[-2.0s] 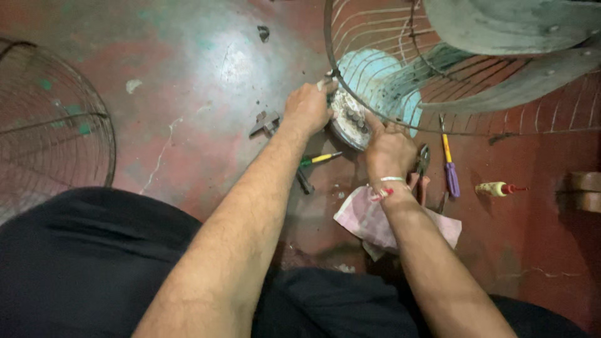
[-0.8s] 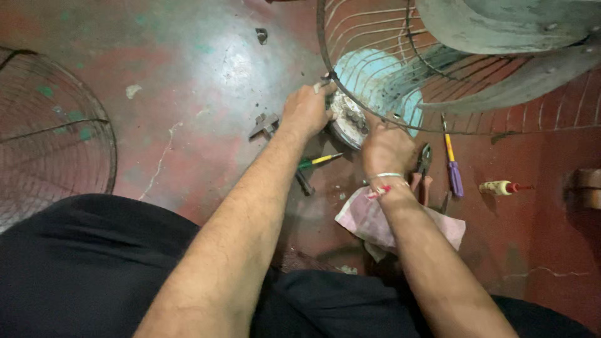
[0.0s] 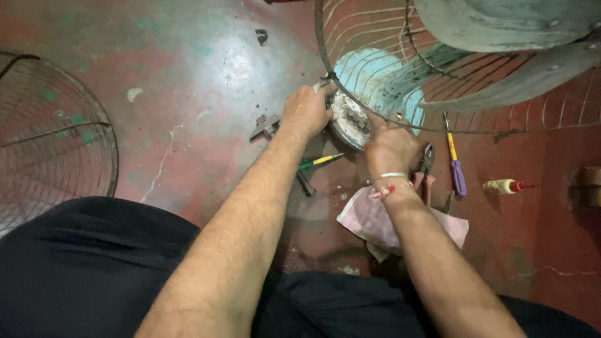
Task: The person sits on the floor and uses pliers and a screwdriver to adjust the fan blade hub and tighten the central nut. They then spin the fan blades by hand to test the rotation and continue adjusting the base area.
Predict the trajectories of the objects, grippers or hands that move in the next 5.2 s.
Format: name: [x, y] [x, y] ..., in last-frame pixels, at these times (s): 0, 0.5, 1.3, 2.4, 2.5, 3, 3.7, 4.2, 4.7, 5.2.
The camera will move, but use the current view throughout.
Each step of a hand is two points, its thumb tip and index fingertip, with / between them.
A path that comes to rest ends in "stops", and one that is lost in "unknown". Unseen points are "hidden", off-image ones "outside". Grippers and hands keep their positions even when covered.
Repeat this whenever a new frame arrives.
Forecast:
left hand: [334, 116]/[334, 87] [335, 116]/[333, 87] [332, 115]/[332, 88] [333, 118]/[333, 88] [335, 120]/[333, 86] [338, 127]/[335, 84] [337, 125]/[335, 83] [332, 116]/[335, 84] [322, 101]/[336, 85] [323, 102]/[337, 84]
right hand: [378, 132]/[368, 118] [384, 133]/[368, 117] [385, 142]/[373, 124] [391, 145]/[377, 134] [392, 142]/[380, 129] [394, 151]/[380, 136] [393, 151]/[384, 136] [374, 152]/[364, 134] [362, 154]/[356, 130] [366, 148]/[357, 128]

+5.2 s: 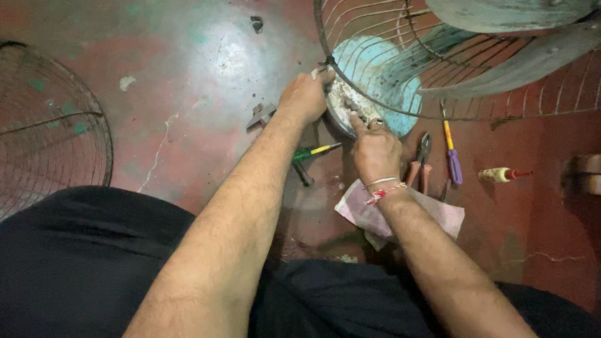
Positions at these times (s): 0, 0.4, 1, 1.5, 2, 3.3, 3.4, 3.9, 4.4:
left hand: [321, 90]/[336, 72] [323, 87]/[335, 72] [321, 85]/[335, 70] [322, 87]/[335, 69] [322, 88]/[335, 73] [327, 84]/[337, 72] [329, 82]/[335, 73] [326, 83]/[336, 70] [329, 76]/[334, 70]
right hand: [366, 137]/[356, 116] [363, 139]/[355, 117] [364, 131]/[366, 118] [363, 141]/[356, 123] [363, 135]/[355, 122] [356, 127]/[349, 116] stops

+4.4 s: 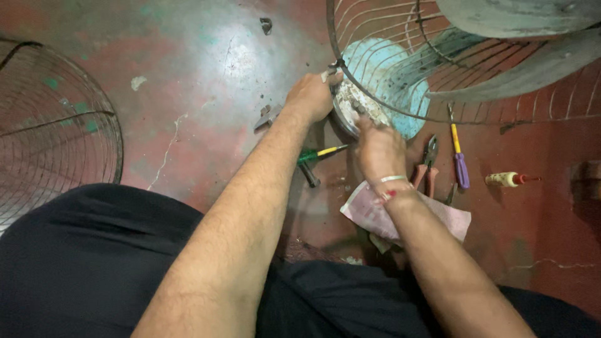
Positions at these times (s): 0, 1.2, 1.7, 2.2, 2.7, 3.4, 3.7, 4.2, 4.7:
left hand: [336, 83]/[341, 77] [332, 90]/[339, 78] [329, 94]/[330, 83] [325, 94]/[331, 82] [334, 86]/[336, 81] [331, 90]/[340, 77] [329, 91]/[341, 76] [327, 95]/[339, 78] [324, 97]/[339, 78]
right hand: [365, 134]/[357, 124] [362, 119]/[365, 113] [356, 125]/[357, 118] [358, 122]/[358, 116] [360, 132]/[361, 124] [363, 132]/[363, 123] [385, 124]/[388, 113] [382, 126]/[381, 114] [382, 128]/[374, 117]

